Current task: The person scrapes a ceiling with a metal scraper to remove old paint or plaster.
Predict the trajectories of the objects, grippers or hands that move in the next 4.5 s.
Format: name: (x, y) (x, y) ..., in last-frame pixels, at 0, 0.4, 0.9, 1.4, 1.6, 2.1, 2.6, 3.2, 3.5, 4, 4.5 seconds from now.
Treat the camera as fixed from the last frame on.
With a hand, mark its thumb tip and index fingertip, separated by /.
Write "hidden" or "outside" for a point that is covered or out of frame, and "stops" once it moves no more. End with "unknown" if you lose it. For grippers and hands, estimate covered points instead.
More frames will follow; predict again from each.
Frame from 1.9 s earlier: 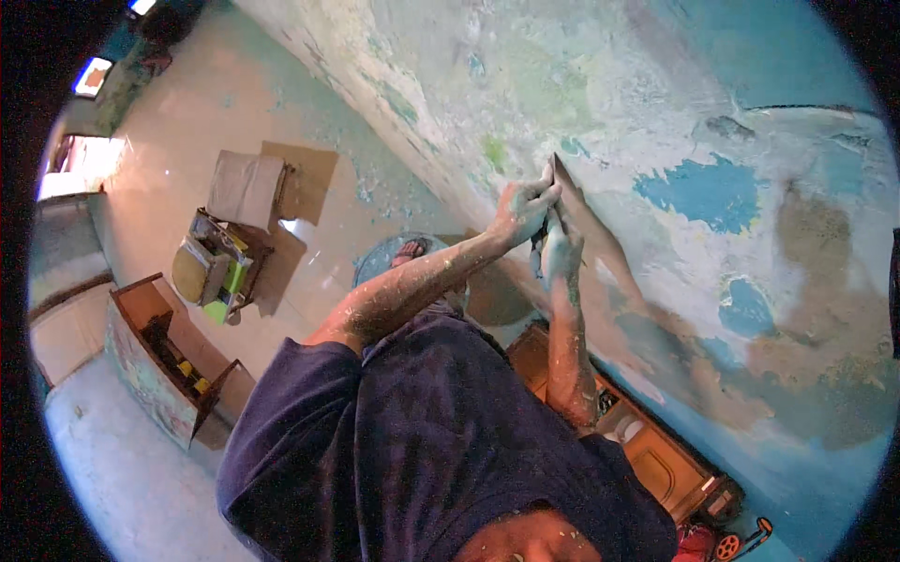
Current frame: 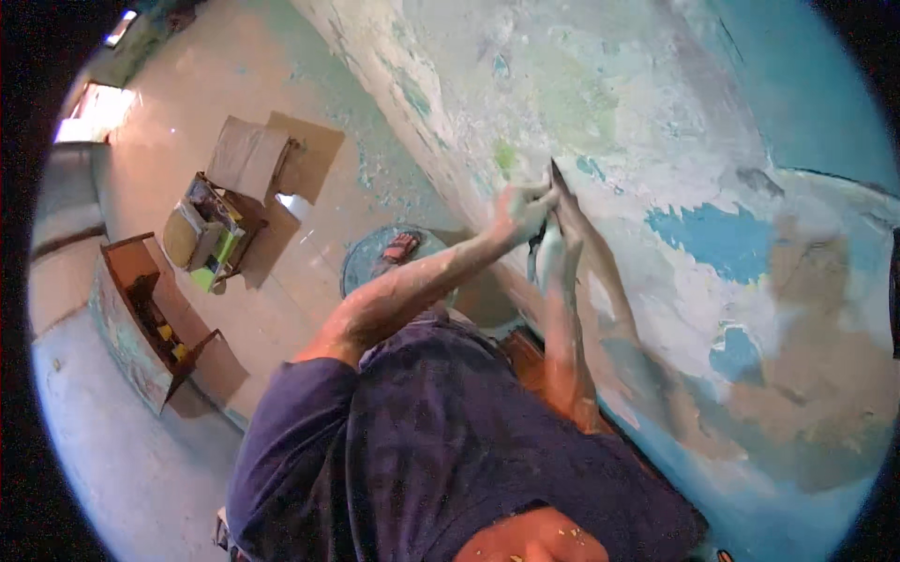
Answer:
metal scraper with yellow-black handle: (548, 194) (506, 166) (504, 158) (498, 146) (497, 144) (491, 142) (481, 139) (490, 143) (486, 140) (487, 144) (512, 168)
left hand: (545, 175)/(539, 180) (515, 165)/(516, 172) (516, 159)/(510, 159) (498, 144)/(496, 141) (494, 136)/(495, 140) (491, 142)/(493, 142) (484, 132)/(487, 139) (488, 141)/(495, 154) (485, 140)/(489, 159) (483, 143)/(485, 158) (523, 174)/(522, 192)
right hand: (545, 184)/(527, 185) (512, 172)/(503, 176) (516, 173)/(510, 167) (494, 149)/(494, 143) (497, 142)/(493, 140) (488, 143)/(487, 142) (480, 139)/(478, 141) (490, 141)/(477, 151) (485, 135)/(480, 140) (481, 141)/(478, 146) (520, 174)/(516, 181)

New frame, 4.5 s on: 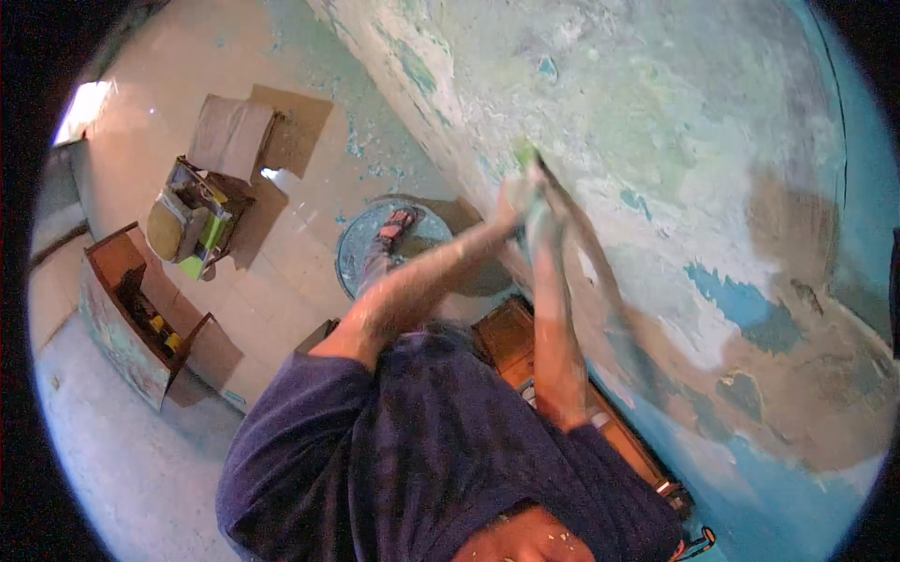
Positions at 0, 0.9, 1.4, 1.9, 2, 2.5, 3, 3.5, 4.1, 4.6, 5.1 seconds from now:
metal scraper with yellow-black handle: (534, 180) (516, 148) (530, 158) (534, 152) (557, 170) (526, 134) (574, 207) (576, 219) (537, 178) (523, 165) (506, 145)
left hand: (545, 187)/(541, 202) (527, 155)/(527, 172) (531, 147)/(532, 166) (544, 162)/(536, 172) (547, 160)/(540, 166) (525, 135)/(519, 157) (580, 213)/(572, 210) (579, 217)/(576, 224) (531, 170)/(528, 190) (518, 157)/(519, 175) (503, 135)/(504, 154)
right hand: (546, 193)/(538, 195) (527, 163)/(518, 163) (537, 161)/(518, 162) (535, 152)/(517, 155) (537, 149)/(516, 156) (527, 162)/(522, 148) (573, 229)/(563, 212) (585, 231)/(571, 218) (535, 170)/(517, 175) (525, 163)/(513, 161) (506, 140)/(499, 141)

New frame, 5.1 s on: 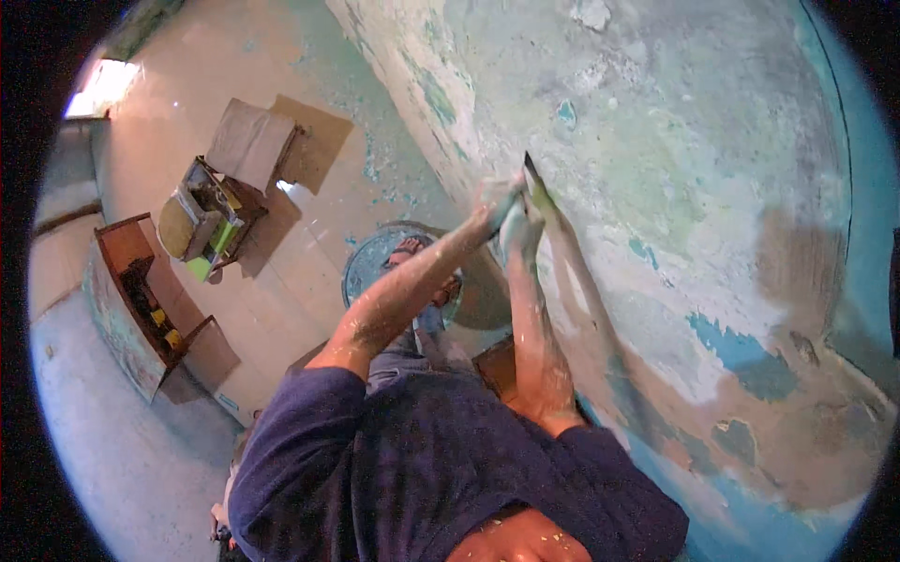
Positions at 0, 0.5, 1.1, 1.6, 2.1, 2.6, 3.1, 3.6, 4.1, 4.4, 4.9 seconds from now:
metal scraper with yellow-black handle: (522, 183) (499, 160) (595, 208) (605, 198) (610, 247) (568, 156) (648, 273) (638, 304) (641, 268) (624, 221) (648, 221)
left hand: (519, 172)/(519, 191) (503, 158)/(501, 175) (604, 208)/(585, 224) (614, 195)/(599, 211) (607, 238)/(594, 236) (575, 154)/(555, 163) (655, 276)/(628, 299) (641, 312)/(630, 307) (647, 281)/(641, 261) (643, 249)/(626, 249) (662, 224)/(638, 235)
right hand: (523, 177)/(515, 178) (506, 167)/(497, 168) (597, 234)/(585, 207) (607, 222)/(595, 199) (601, 257)/(588, 232) (570, 172)/(546, 166) (644, 299)/(628, 271) (632, 333)/(613, 314) (649, 299)/(624, 292) (633, 255)/(612, 236) (653, 234)/(630, 232)

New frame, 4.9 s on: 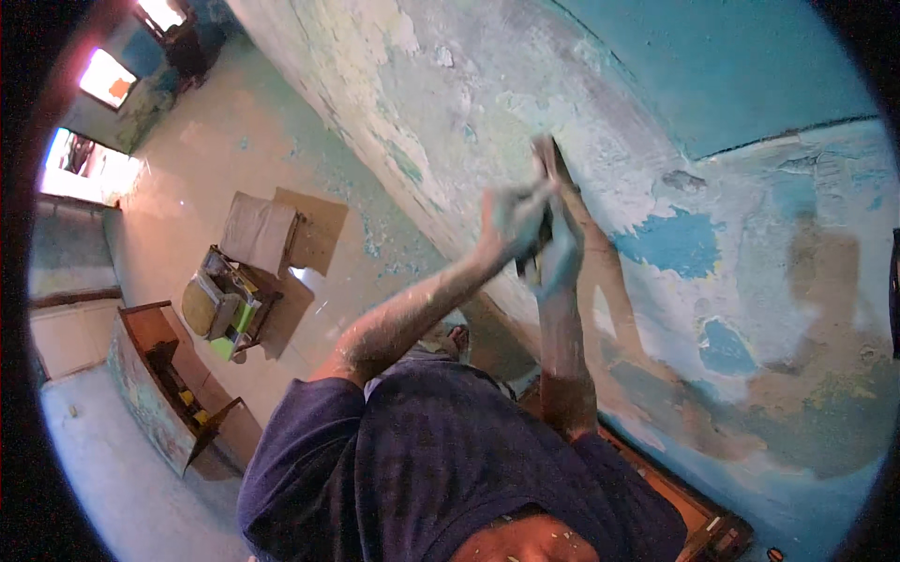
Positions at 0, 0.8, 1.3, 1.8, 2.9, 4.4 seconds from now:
metal scraper with yellow-black handle: (543, 183) (534, 165) (527, 171) (536, 180) (525, 161) (521, 258)
left hand: (548, 177)/(543, 198) (539, 156)/(535, 175) (530, 152)/(527, 176) (538, 171)/(536, 166) (520, 148)/(517, 173) (532, 258)/(540, 254)
right hand: (553, 192)/(532, 197) (546, 173)/(522, 169) (550, 167)/(518, 173) (547, 189)/(517, 194) (530, 167)/(505, 161) (510, 295)/(533, 267)

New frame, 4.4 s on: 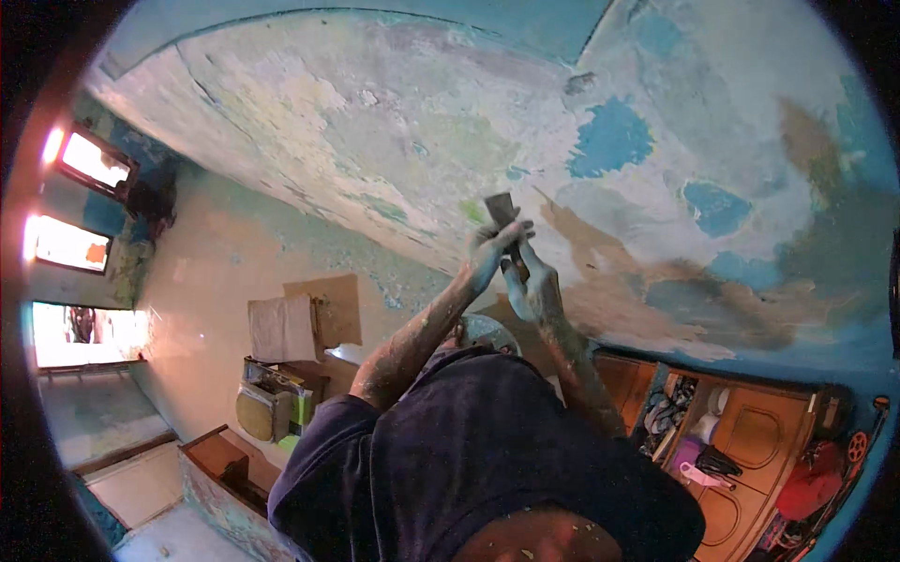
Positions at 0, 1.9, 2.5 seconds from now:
metal scraper with yellow-black handle: (509, 230) (537, 185) (525, 217)
left hand: (518, 225)/(525, 221) (526, 170)/(536, 177) (520, 211)/(527, 215)
right hand: (515, 265)/(523, 233) (534, 182)/(524, 187) (520, 246)/(549, 209)

